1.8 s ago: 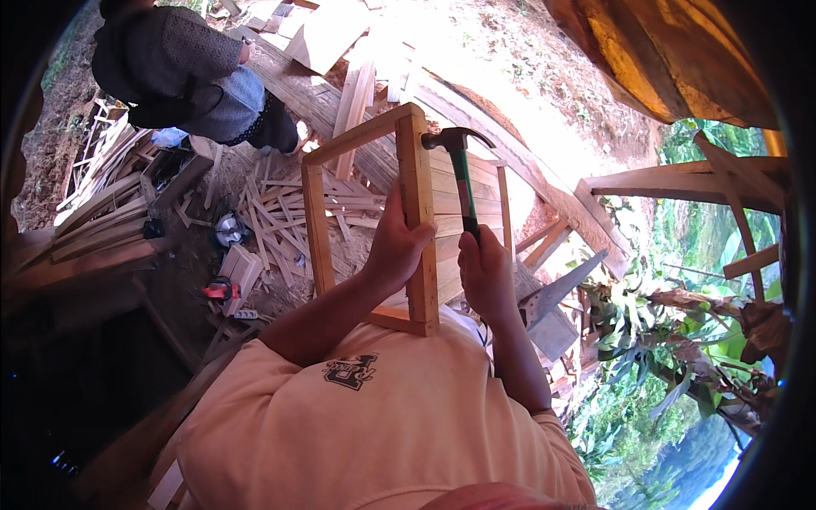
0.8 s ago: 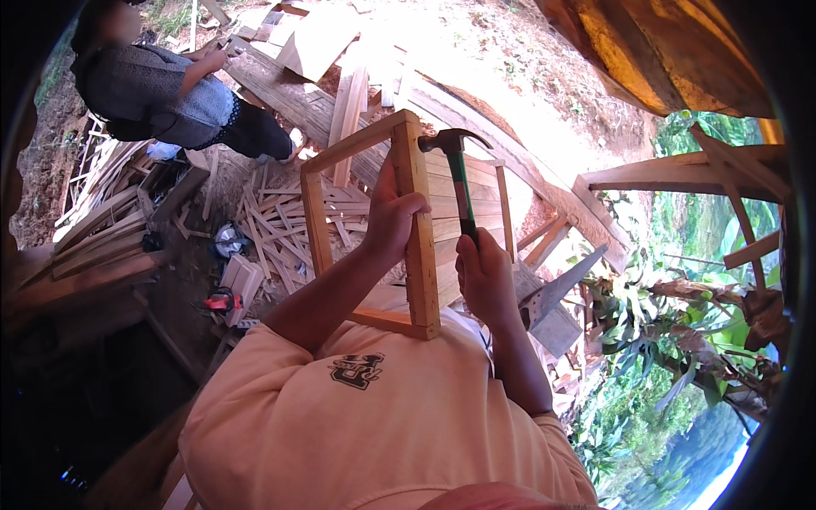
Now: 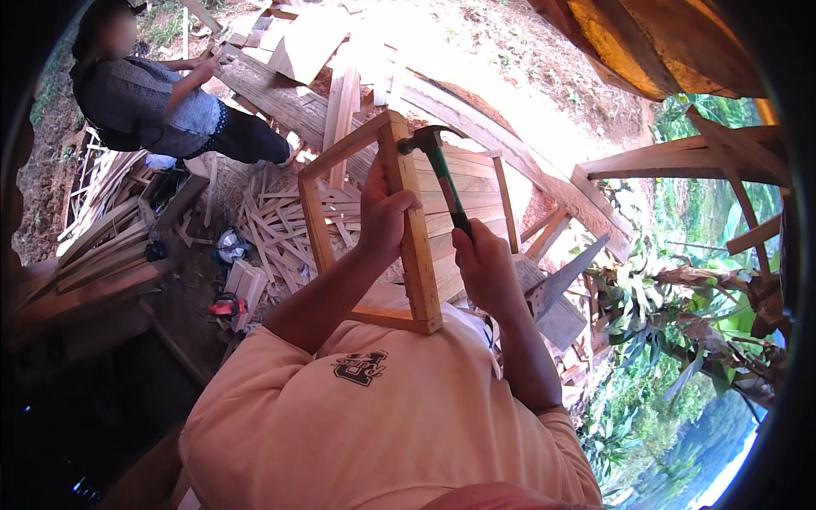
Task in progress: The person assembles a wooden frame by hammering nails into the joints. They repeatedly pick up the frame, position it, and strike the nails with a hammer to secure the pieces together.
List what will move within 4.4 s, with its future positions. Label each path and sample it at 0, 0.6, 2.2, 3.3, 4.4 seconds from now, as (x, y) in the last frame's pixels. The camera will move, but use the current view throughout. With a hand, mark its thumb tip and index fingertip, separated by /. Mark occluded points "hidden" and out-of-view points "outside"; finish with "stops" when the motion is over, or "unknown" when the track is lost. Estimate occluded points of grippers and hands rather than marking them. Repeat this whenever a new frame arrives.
slatted wooden frame with square ends: (408, 214) (410, 214) (414, 225) (415, 222) (423, 222)
green-handled claw hammer: (445, 178) (448, 173) (443, 236) (467, 261) (451, 312)
left hand: (419, 206)/(412, 148) (409, 203)/(402, 151) (329, 183)/(388, 149) (327, 176)/(383, 154) (340, 176)/(388, 163)
right hand: (462, 227)/(462, 243) (465, 228)/(468, 239) (449, 289)/(459, 293) (478, 312)/(483, 321) (461, 360)/(467, 361)

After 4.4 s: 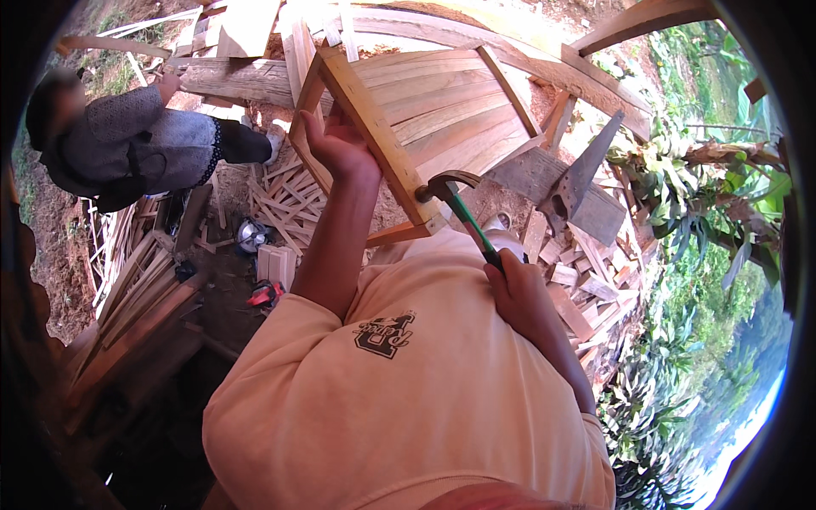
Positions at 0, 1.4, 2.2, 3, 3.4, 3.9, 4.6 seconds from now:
slatted wooden frame with square ends: (403, 130) (414, 140) (436, 133) (436, 135) (438, 132) (441, 129) (422, 111)
green-handled claw hammer: (464, 217) (619, 181) (561, 174) (523, 137) (563, 205) (588, 187) (456, 64)
left hand: (299, 114)/(347, 86) (408, 120)/(401, 102) (420, 117)/(398, 99) (503, 209)/(476, 171) (504, 201)/(500, 195) (498, 194)/(492, 190) (367, 75)/(369, 69)
right hand: (490, 269)/(499, 269) (583, 242)/(577, 253) (529, 238)/(553, 234) (497, 208)/(525, 193) (582, 249)/(587, 261) (596, 245)/(598, 259) (493, 127)/(493, 124)

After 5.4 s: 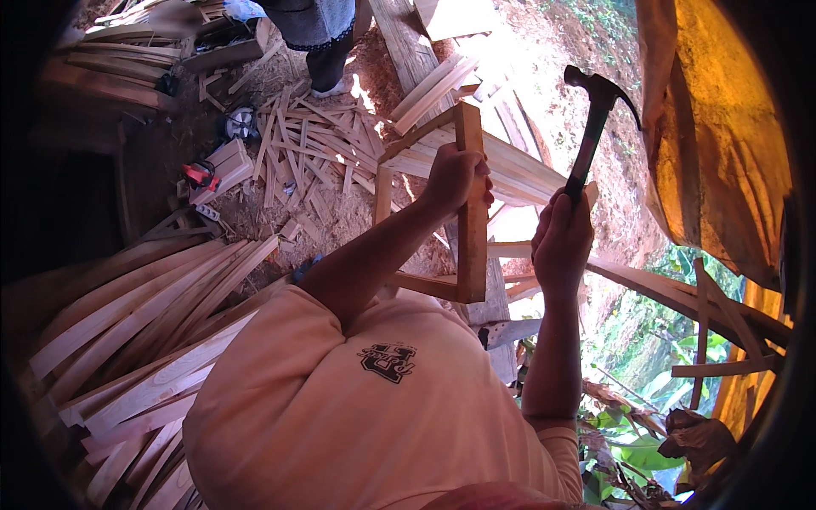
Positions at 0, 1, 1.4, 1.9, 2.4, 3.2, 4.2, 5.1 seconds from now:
slatted wooden frame with square ends: (474, 185) (490, 174) (489, 166) (493, 166) (501, 177) (496, 185) (500, 232) (486, 259)
green-handled claw hammer: (589, 140) (506, 170) (555, 180) (567, 198) (592, 255) (584, 296) (459, 381) (410, 395)
left hand: (479, 165)/(482, 162) (428, 129)/(434, 127) (408, 96)/(412, 99) (406, 83)/(405, 91) (406, 102)/(403, 107) (402, 121)/(396, 125) (416, 139)/(416, 126) (432, 142)/(439, 126)
right hand: (547, 198)/(543, 205) (494, 216)/(504, 225) (517, 204)/(536, 219) (532, 219)/(542, 232) (562, 269)/(569, 281) (546, 291)/(556, 304) (433, 364)/(452, 378) (427, 387)/(418, 386)

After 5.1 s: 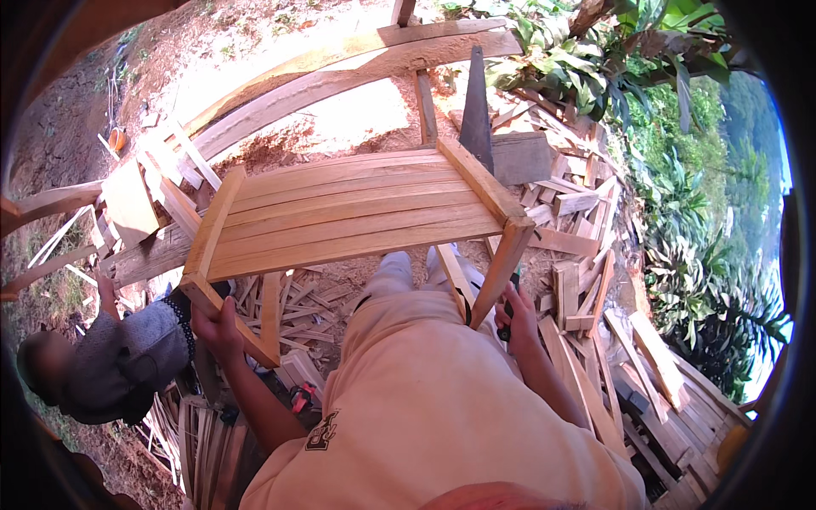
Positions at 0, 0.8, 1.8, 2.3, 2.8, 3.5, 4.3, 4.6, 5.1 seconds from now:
slatted wooden frame with square ends: (351, 214) (335, 190) (339, 171) (325, 167) (333, 182) (325, 149) (351, 149) (355, 144) (359, 142)
green-handled claw hammer: (509, 306) (516, 221) (508, 235) (523, 208) (529, 98) (498, 86) (533, 290) (537, 284) (540, 251)
left hand: (226, 298)/(211, 287) (222, 222)/(213, 220) (288, 271)/(278, 268) (271, 258)/(256, 258) (224, 225)/(216, 228) (201, 179)/(194, 195) (397, 114)/(380, 115) (414, 123)/(385, 118) (426, 123)/(396, 121)
right hand: (507, 285)/(503, 291) (492, 234)/(502, 235) (488, 270)/(484, 238) (500, 206)/(507, 199) (501, 122)/(517, 122) (477, 97)/(473, 99) (526, 288)/(523, 291) (529, 287)/(529, 287) (532, 260)/(531, 262)

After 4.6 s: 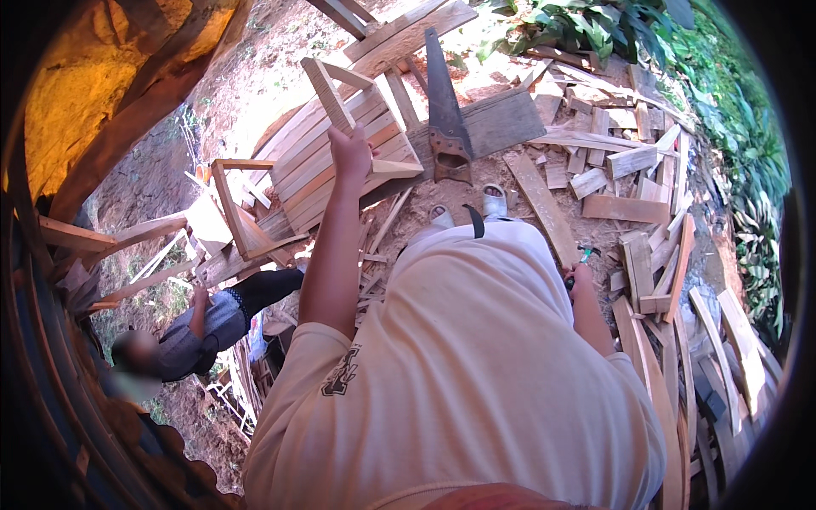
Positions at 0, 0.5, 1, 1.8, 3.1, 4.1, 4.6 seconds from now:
slatted wooden frame with square ends: (321, 156) (320, 154) (318, 154) (273, 146) (223, 194) (235, 204) (294, 224)
green-handled claw hammer: (581, 260) (575, 223) (587, 240) (548, 138) (273, 78) (341, 105) (427, 163)
left hand: (362, 125)/(345, 128) (368, 122)/(352, 128) (363, 119)/(359, 128) (199, 178)/(204, 173) (203, 272)/(181, 257) (187, 197)/(199, 215) (218, 197)/(235, 214)
right hand: (572, 265)/(573, 265) (566, 233)/(567, 235) (577, 243)/(577, 248) (535, 153)/(539, 162) (275, 123)/(296, 111) (324, 117)/(342, 127) (407, 174)/(427, 186)

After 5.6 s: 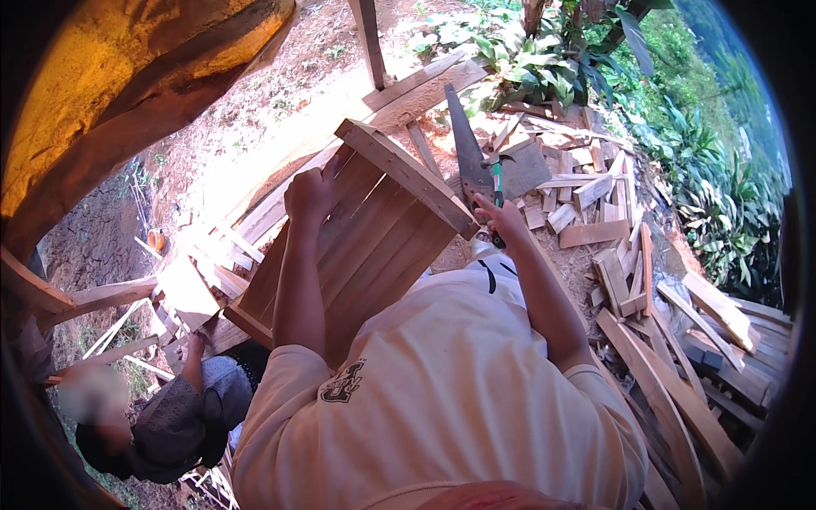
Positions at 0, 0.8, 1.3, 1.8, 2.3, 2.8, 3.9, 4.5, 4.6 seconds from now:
slatted wooden frame with square ends: (354, 242) (358, 262) (356, 262) (352, 263) (344, 266) (345, 274) (350, 276) (347, 278) (349, 282)
green-handled claw hammer: (497, 191) (460, 207) (471, 201) (484, 174) (419, 142) (389, 148) (393, 146) (384, 145) (388, 127)
left hand: (336, 158)/(322, 184) (324, 186)/(312, 214) (326, 189)/(315, 216) (332, 186)/(320, 213) (332, 176)/(328, 205) (321, 172)/(328, 205) (351, 164)/(340, 187) (353, 168)/(345, 188) (354, 172)/(343, 190)
right hand: (478, 195)/(484, 211) (454, 233)/(456, 238) (460, 228)/(463, 234) (465, 196)/(475, 202) (446, 183)/(447, 176) (428, 174)/(433, 170) (429, 171)/(432, 167) (428, 172)/(426, 162) (432, 164)/(427, 153)

